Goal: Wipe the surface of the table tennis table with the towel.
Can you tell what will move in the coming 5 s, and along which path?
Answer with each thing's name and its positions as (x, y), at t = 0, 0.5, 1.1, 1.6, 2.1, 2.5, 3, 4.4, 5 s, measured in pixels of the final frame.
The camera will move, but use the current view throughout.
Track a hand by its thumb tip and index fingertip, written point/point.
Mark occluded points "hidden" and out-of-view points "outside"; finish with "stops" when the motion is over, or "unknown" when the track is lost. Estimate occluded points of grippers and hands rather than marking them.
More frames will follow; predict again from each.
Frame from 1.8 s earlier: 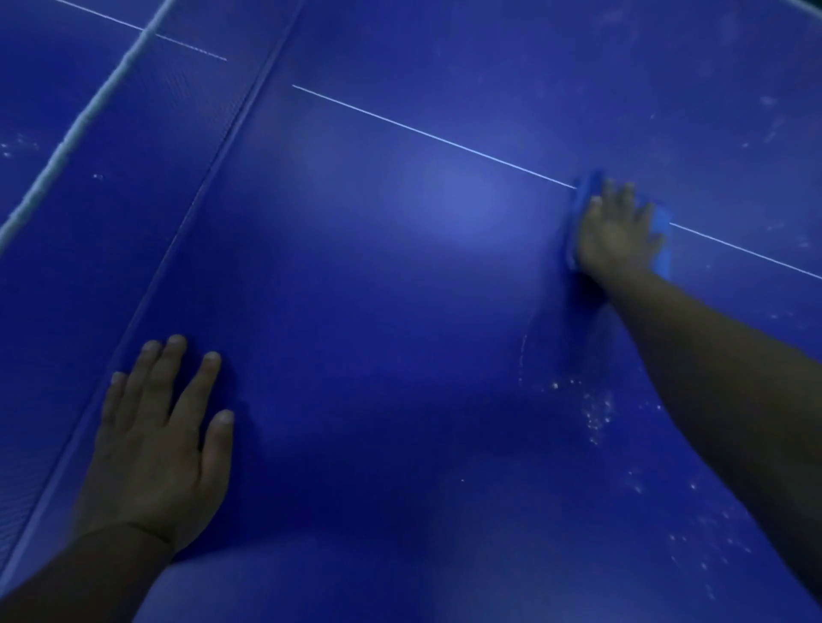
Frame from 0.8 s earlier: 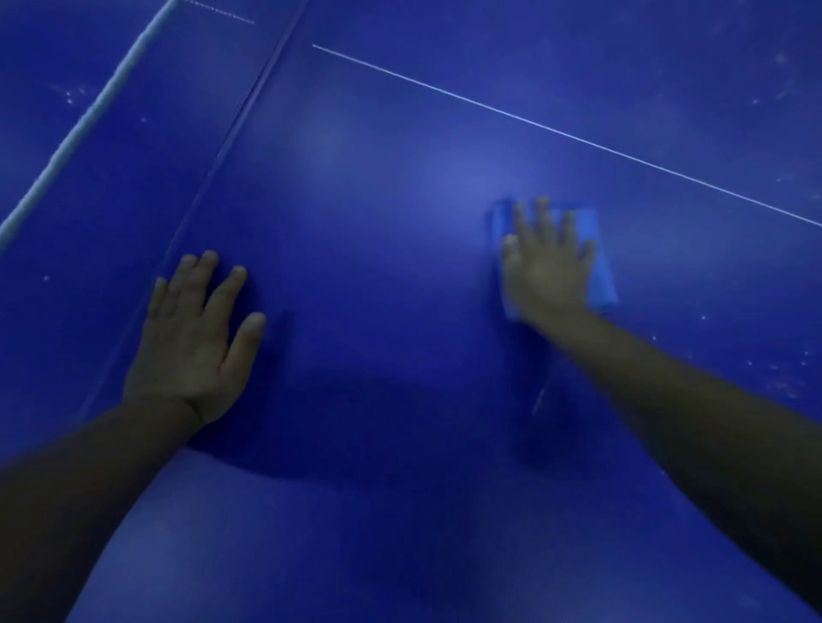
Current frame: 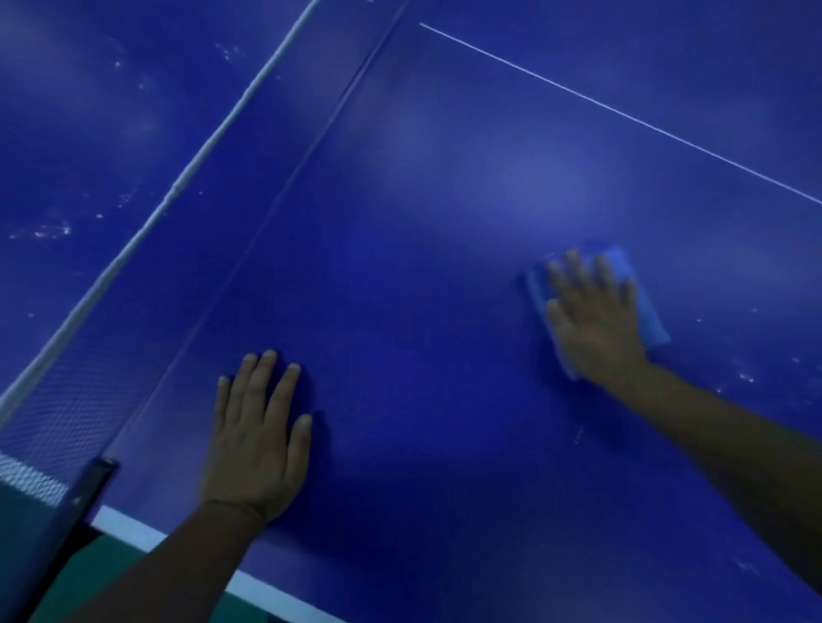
folded blue towel: (595, 308) (468, 190) (579, 293) (544, 217) (564, 291) (526, 427) (548, 566) outside outside
left hand: (303, 409)/(288, 368) (294, 410)/(284, 367) (296, 408)/(288, 372) (300, 405)/(287, 370) (299, 410)/(286, 369) (298, 411)/(285, 370) (299, 419)/(288, 367) (320, 433)/(324, 382) (318, 434)/(323, 381)
right hand: (551, 299)/(554, 259) (425, 192)/(420, 154) (529, 297)/(533, 266) (503, 207)/(512, 171) (521, 289)/(523, 247) (484, 462)/(467, 416) (491, 550)/(505, 493) (500, 602)/(522, 542) (608, 618)/(659, 603)

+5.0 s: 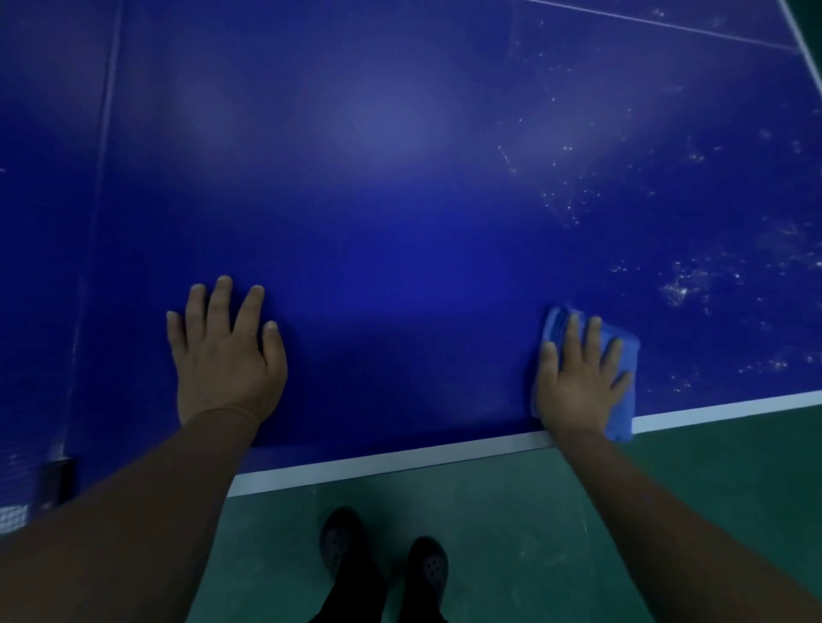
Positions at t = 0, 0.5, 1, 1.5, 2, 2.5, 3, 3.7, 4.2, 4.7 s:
folded blue towel: (587, 372) (563, 376) (518, 291) (491, 182) (490, 50) (489, 21) (569, 25) (517, 37) (596, 49) (582, 61)
left hand: (266, 323)/(247, 288) (265, 324)/(248, 287) (274, 328)/(251, 292) (352, 215)/(327, 205) (408, 148)/(377, 132) (405, 156)/(379, 137) (402, 156)/(377, 138) (401, 156)/(373, 141) (402, 156)/(374, 142) (405, 150)/(374, 139)
right hand: (550, 343)/(576, 316) (519, 361)/(536, 325) (476, 289)/(482, 251) (463, 209)/(443, 178) (461, 56)/(450, 29) (461, 24)/outside (542, 7)/outside (484, 21)/outside (565, 37)/(574, 12) (548, 54)/(550, 27)

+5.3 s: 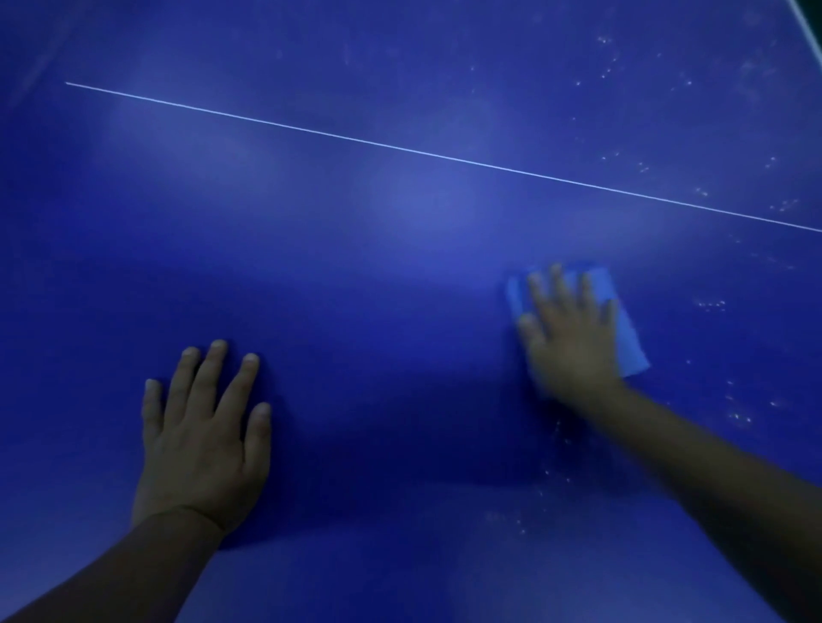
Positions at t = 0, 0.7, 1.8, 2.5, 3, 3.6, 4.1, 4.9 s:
folded blue towel: (575, 328) (457, 345) (481, 609) outside outside outside outside outside
left hand: (260, 405)/(246, 358) (259, 404)/(240, 356) (166, 597)/(170, 511) outside outside outside outside outside
right hand: (525, 313)/(536, 273) (421, 383)/(398, 341) outside/(420, 549) outside/(398, 583) outside outside outside outside

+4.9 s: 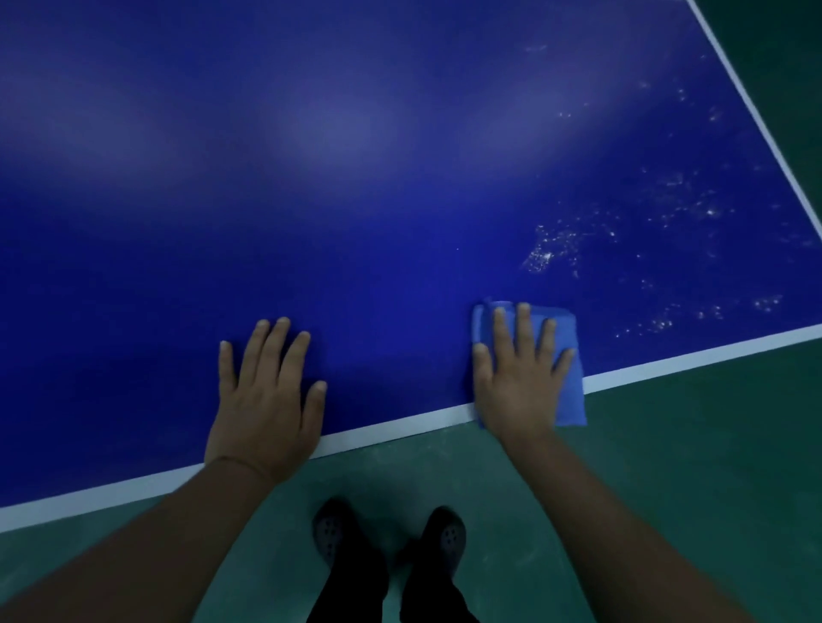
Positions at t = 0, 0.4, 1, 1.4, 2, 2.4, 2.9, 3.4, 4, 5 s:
folded blue towel: (528, 364) (464, 257) (439, 356) (433, 308) (512, 357) (488, 290) (505, 346) (467, 384) (539, 372) (579, 358)
right hand: (483, 344)/(505, 308) (421, 252)/(427, 213) (413, 398)/(387, 359) (389, 332)/(382, 290) (465, 348)/(479, 307) (445, 273)/(461, 239) (458, 331)/(475, 296) (420, 404)/(417, 360) (500, 390)/(488, 351) (536, 344)/(543, 304)

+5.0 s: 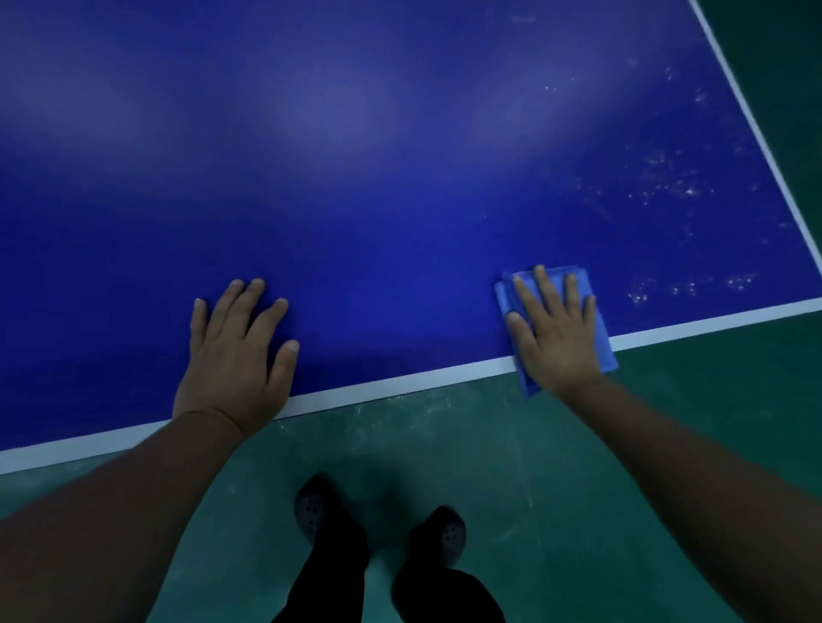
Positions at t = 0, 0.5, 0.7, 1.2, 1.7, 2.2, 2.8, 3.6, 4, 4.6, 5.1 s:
folded blue towel: (555, 328) (499, 303) (483, 237) (520, 143) (514, 103) (492, 25) (437, 11) outside (489, 4) (577, 77) (545, 99)
left hand: (290, 339)/(276, 304) (366, 299)/(338, 277) (424, 242)/(387, 237) (430, 140)/(390, 132) (426, 81)/(387, 59) (421, 84)/(386, 73) (417, 91)/(387, 78) (415, 96)/(385, 82) (415, 93)/(385, 84) (418, 93)/(386, 85) (422, 92)/(387, 79)
right hand: (513, 313)/(522, 275) (463, 327)/(441, 294) (455, 263)/(429, 235) (490, 161)/(465, 137) (486, 127)/(461, 97) (460, 32)/(446, 7) (404, 3)/outside outside outside (549, 102)/(529, 81) (527, 130)/(500, 109)

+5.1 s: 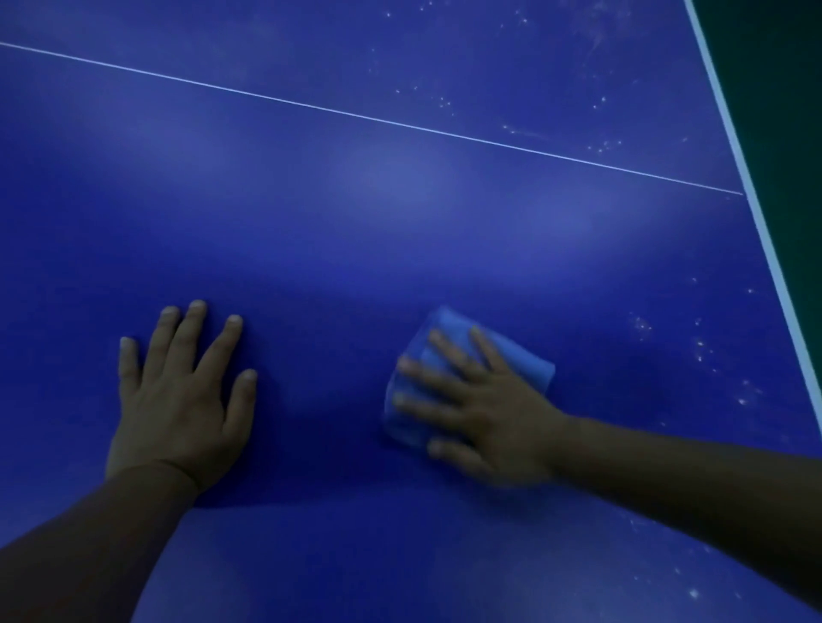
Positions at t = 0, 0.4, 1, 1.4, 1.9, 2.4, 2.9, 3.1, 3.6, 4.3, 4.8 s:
folded blue towel: (469, 389) (569, 359) (461, 472) (587, 538) outside outside outside outside outside outside outside
left hand: (248, 372)/(229, 320) (245, 368)/(229, 317) (247, 474)/(227, 400) outside outside outside outside outside outside outside outside
right hand: (427, 432)/(396, 386) (513, 343)/(520, 296) (401, 493)/(389, 429) (521, 513)/(538, 442) outside/(380, 555) outside/(461, 568) outside outside outside outside outside

